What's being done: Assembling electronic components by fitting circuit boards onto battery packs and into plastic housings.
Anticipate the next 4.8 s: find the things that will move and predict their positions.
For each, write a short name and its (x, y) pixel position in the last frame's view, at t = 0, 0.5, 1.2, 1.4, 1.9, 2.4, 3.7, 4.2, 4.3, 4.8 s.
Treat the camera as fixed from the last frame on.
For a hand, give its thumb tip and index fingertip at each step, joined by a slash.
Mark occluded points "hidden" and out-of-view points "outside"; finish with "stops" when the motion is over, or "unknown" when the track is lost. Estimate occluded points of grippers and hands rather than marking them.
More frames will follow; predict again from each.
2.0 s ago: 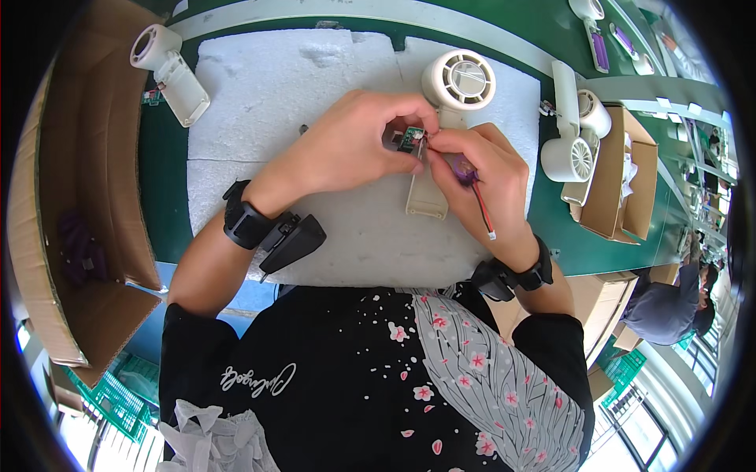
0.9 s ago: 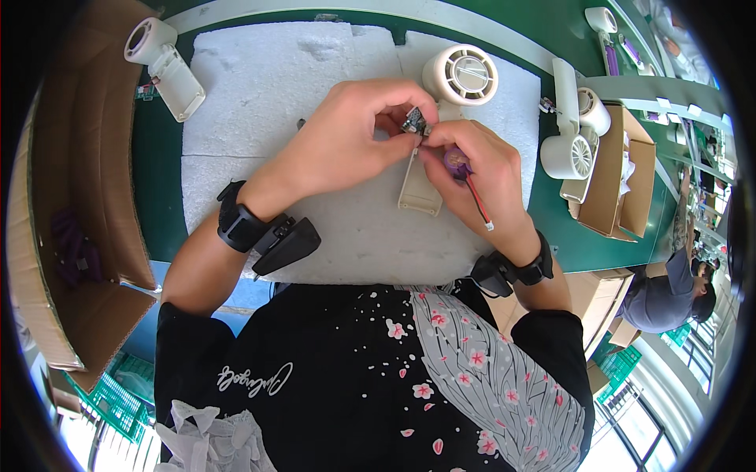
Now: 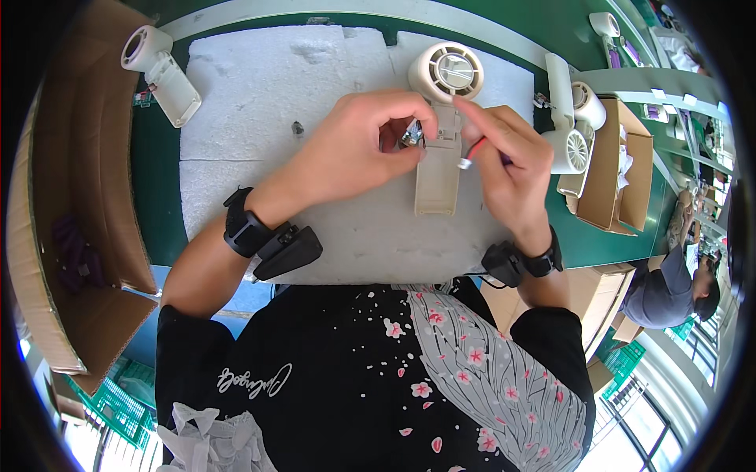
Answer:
purple battery pack: (503, 157) (491, 156) (472, 162) (469, 169) (467, 171) (467, 168) (468, 163) (466, 165) (469, 165) (472, 162)
left hand: (417, 155)/(420, 140) (441, 130)/(426, 135) (410, 151)/(425, 126) (407, 151)/(423, 125) unknown
right hand: (481, 139)/(458, 96) (453, 132)/(451, 120) (435, 154)/(431, 139) (433, 159)/(428, 140) (431, 160)/(426, 143) (431, 160)/(428, 148) (435, 161)/(429, 151) (437, 161)/(429, 151) (438, 161)/(430, 150) (436, 152)/(434, 141)

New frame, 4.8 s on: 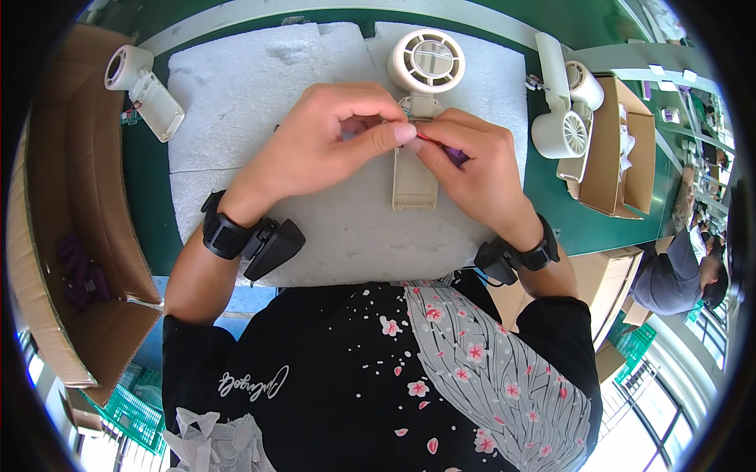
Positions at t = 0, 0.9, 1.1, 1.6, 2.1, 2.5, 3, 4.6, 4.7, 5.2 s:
small green circuit board: (390, 127) (387, 121) (388, 121) (398, 119) (402, 116) (410, 111) (410, 119) (421, 115) (422, 113) (419, 121)
purple battery pack: (456, 155) (451, 151) (451, 151) (454, 149) (455, 148) (459, 150) (462, 155) (461, 141) (462, 138) (462, 146)
left hand: (398, 149)/(397, 139) (378, 146)/(397, 120) (381, 145)/(400, 117) (381, 143)/(401, 115) (388, 138)/(407, 115) (386, 134)/(414, 99) (381, 136)/(419, 102) (390, 124)/(409, 103) (390, 127)/(408, 104) (398, 141)/(416, 105)
right hand: (416, 147)/(413, 135) (411, 151)/(411, 142) (412, 151)/(414, 142) (415, 152)/(417, 145) (418, 145)/(420, 141) (418, 146)/(421, 137) (420, 147)/(419, 117) (416, 129)/(419, 91) (417, 127)/(421, 92) (424, 128)/(430, 109)

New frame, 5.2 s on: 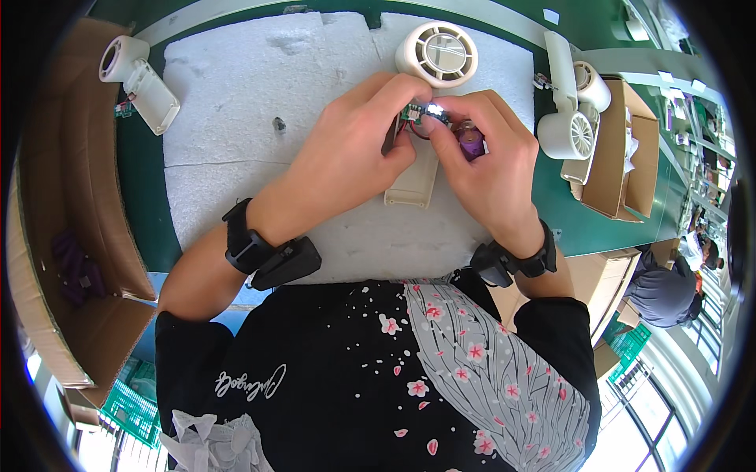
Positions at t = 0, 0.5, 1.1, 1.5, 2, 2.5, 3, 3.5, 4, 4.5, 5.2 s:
white handheld fan housing: (428, 99) (426, 101) (423, 101) (423, 101) (424, 104) (426, 98) (434, 66) (450, 68) (460, 66) (454, 71) (429, 72)
small green circuit board: (425, 114) (424, 115) (421, 118) (419, 117) (422, 123) (423, 115) (434, 81) (446, 84) (457, 84) (449, 89) (426, 90)
purple battery pack: (470, 142) (466, 143) (470, 145) (467, 149) (475, 146) (484, 154) (487, 106) (490, 110) (500, 107) (493, 110) (493, 113)
white adhesive backing paper: hidden hidden hidden hidden hidden hidden (498, 106) (507, 106) (521, 104) (515, 103) hidden
left hand: (402, 135)/(423, 98) (404, 131)/(423, 99) (398, 136)/(421, 98) (403, 132)/(416, 97) (402, 130)/(423, 109) (399, 130)/(430, 109) (409, 95)/(439, 73) (422, 100)/(454, 75) (435, 100)/(460, 76) (428, 103)/(452, 77) (411, 103)/(434, 79)
right hand: (430, 122)/(438, 103) (429, 123)/(435, 106) (431, 129)/(433, 109) (430, 128)/(432, 105) (432, 125)/(438, 104) (448, 147)/(441, 114) (509, 108)/(511, 88) (514, 137)/(523, 134) (528, 133)/(538, 135) (523, 139)/(533, 136) (612, 130)/(623, 110)

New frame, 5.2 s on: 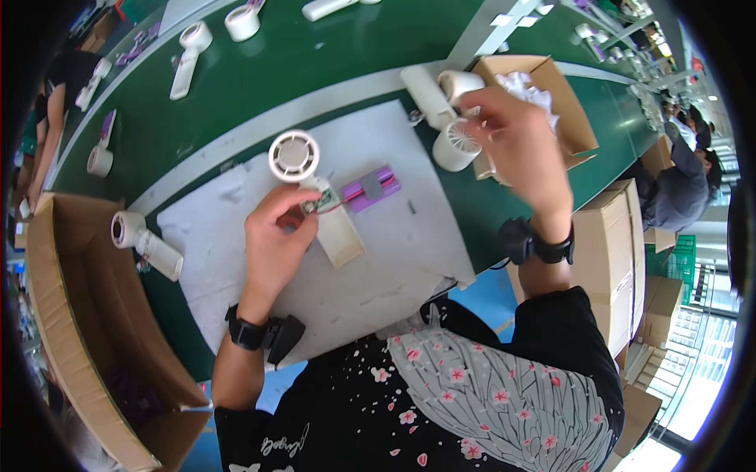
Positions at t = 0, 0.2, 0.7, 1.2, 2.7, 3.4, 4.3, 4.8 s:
white handheld fan housing: (314, 189) (304, 191) (301, 198) (298, 203) (297, 214) (299, 215) (293, 206) (279, 191)
small green circuit board: (318, 202) (317, 198) (317, 205) (316, 207) (315, 220) (313, 224) (312, 212) (299, 190)
purple battery pack: (371, 189) (363, 196) (372, 240) (370, 246) (332, 253) (330, 254) (326, 249) (312, 228)
left hand: (314, 215)/(318, 193) (309, 215)/(314, 191) (312, 225)/(314, 197) (313, 227)/(314, 203) (305, 230)/(310, 212) (315, 253)/(315, 216) (319, 246)/(317, 205) (302, 232)/(290, 191)
right hand: (462, 134)/(464, 108) (371, 196)/(353, 173) (386, 259)/(332, 209) (395, 284)/(336, 217) (358, 276)/(327, 248) (359, 274)/(334, 253) (346, 274)/(311, 223) (332, 254)/(303, 204)

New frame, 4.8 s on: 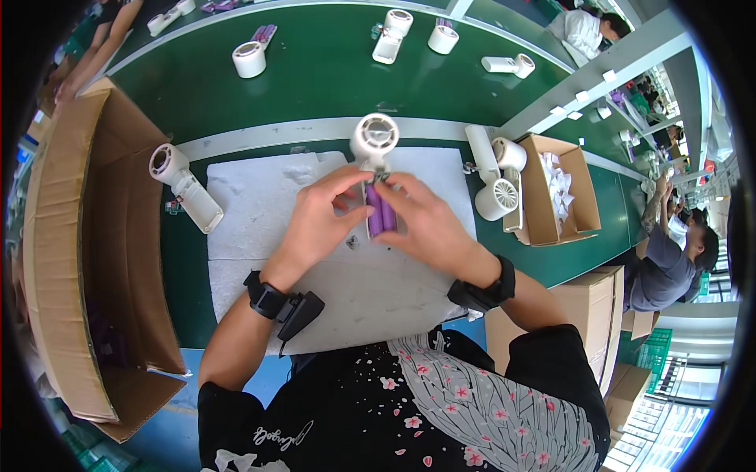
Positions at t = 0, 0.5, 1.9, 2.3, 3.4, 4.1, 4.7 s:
white handheld fan housing: (377, 168) (499, 94) stops
purple battery pack: (380, 210) (496, 105) stops
white handheld fan housing: (391, 37) (391, 37) (355, 234) (351, 232) (382, 188) (398, 180) (387, 190)
purple battery pack: hidden hidden hidden hidden (261, 183) (496, 211) (476, 220)
left hand: (369, 213)/(372, 176) (337, 212)/(339, 192) (126, 269)/(110, 276) (143, 285)/(126, 280) (268, 211)/(247, 179) (388, 209)/(385, 196) (376, 219)/(377, 208)
right hand: (384, 240)/(378, 190) (363, 74)/(379, 48) (356, 285)/(369, 282) (357, 278)/(367, 277) (411, 189)/(396, 205) (405, 198)/(407, 206) (485, 234)/(480, 212)

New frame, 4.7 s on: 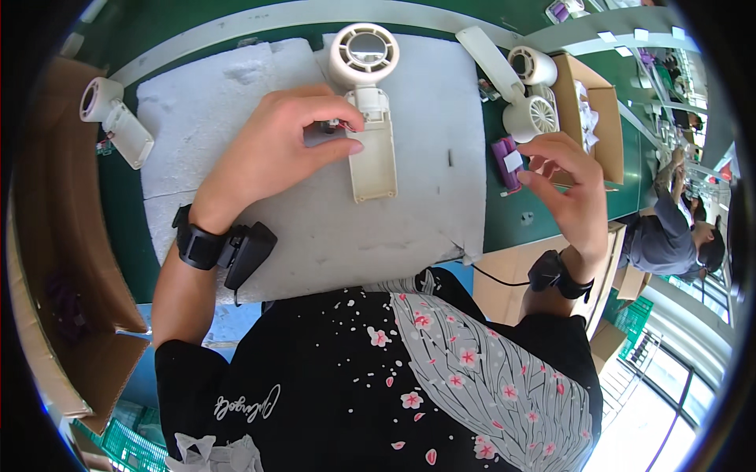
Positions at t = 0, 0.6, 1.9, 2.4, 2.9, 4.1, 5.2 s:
small green circuit board: (334, 125) (330, 116) (356, 125) (351, 124) (352, 121) (354, 108) (368, 112)
purple battery pack: (510, 164) (517, 175) (404, 158) (402, 157) (432, 144) (413, 143) (415, 146)
left hand: (348, 148)/(350, 130) (322, 128)/(331, 111) (324, 148)/(349, 143) (329, 156)/(347, 144) (346, 154)/(346, 141) (335, 144)/(357, 108) (331, 140)/(367, 103)
right hand: (521, 187)/(520, 154) (529, 144)/(517, 143) (370, 151)/(389, 154) (365, 158)/(373, 151) (384, 141)/(386, 128) (367, 145)/(362, 134) (368, 144)/(366, 128)

